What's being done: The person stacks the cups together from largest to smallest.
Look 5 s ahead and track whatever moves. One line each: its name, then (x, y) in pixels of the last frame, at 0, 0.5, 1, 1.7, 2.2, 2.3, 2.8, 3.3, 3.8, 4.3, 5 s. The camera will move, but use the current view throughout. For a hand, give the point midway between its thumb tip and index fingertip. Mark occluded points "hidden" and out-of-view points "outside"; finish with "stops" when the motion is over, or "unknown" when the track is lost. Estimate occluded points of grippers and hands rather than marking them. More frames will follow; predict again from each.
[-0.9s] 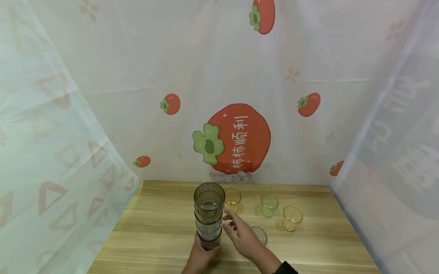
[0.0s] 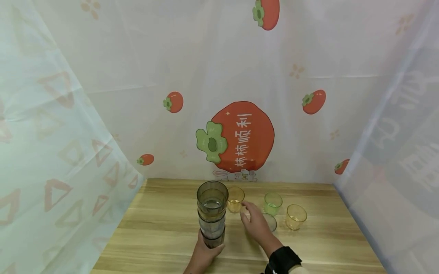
amber translucent cup: (235, 199) (235, 199) (235, 199) (233, 200) (235, 203) (234, 203) (235, 210) (237, 214) (241, 217) (241, 213) (243, 207)
right hand: (237, 207) (239, 197) (233, 194) (225, 195) (223, 200) (223, 201) (224, 210) (228, 216) (230, 217) (230, 213) (232, 205)

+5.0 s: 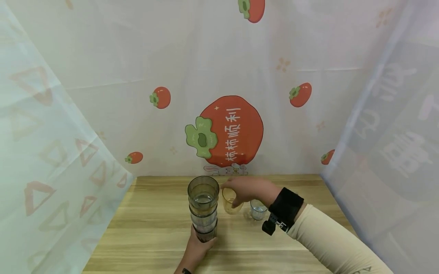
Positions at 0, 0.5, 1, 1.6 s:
amber translucent cup: (232, 200) (232, 190) (233, 178) (230, 168)
right hand: (223, 199) (224, 188) (225, 177) (221, 166)

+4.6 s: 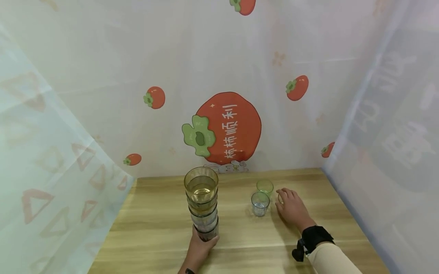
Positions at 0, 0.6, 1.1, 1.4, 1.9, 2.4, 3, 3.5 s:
yellow translucent cup: (283, 202) (283, 202) (286, 206) (286, 208) (280, 218) (271, 224) (260, 205) (250, 186)
right hand: (274, 199) (275, 200) (279, 205) (280, 209) (274, 220) (264, 226) (253, 209) (241, 186)

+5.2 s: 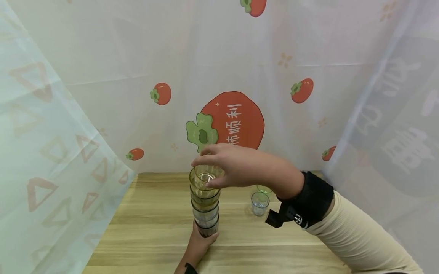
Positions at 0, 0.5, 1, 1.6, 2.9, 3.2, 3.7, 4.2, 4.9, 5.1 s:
yellow translucent cup: (207, 174) (204, 183) stops
clear blue-gray cup: (260, 203) (260, 203) (260, 203) (260, 203) (256, 200) (256, 200) (255, 203) (251, 209) (248, 219) (248, 221)
right hand: (196, 179) (194, 186) (193, 188) (198, 174) (249, 193) (248, 194) (246, 198) (241, 205) (241, 220) (242, 222)

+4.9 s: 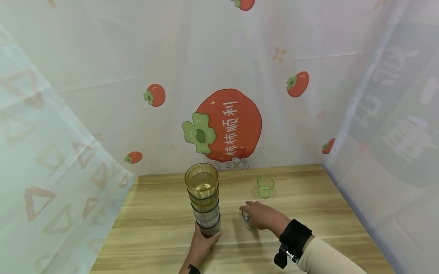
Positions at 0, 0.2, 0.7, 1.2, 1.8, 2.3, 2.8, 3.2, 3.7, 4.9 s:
clear blue-gray cup: (249, 218) (249, 219) (245, 223) (241, 204) (241, 170) (229, 153) (212, 157) (205, 166) (202, 171) (204, 175)
right hand: (242, 219) (243, 220) (236, 222) (233, 204) (230, 170) (218, 152) (201, 157) (193, 167) (189, 171) (256, 166)

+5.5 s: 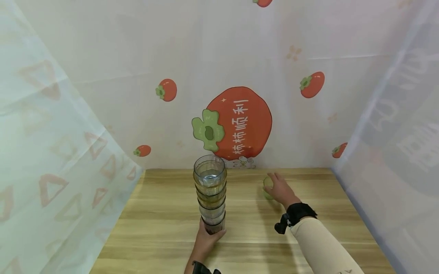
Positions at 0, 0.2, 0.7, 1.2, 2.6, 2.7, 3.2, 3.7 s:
small green translucent cup: (270, 187) (269, 187) (269, 186) (270, 188) (264, 204) (264, 200) (258, 177) hidden
right hand: (264, 181) (262, 181) (262, 183) (262, 187) (255, 201) (254, 197) (245, 170) (234, 147)

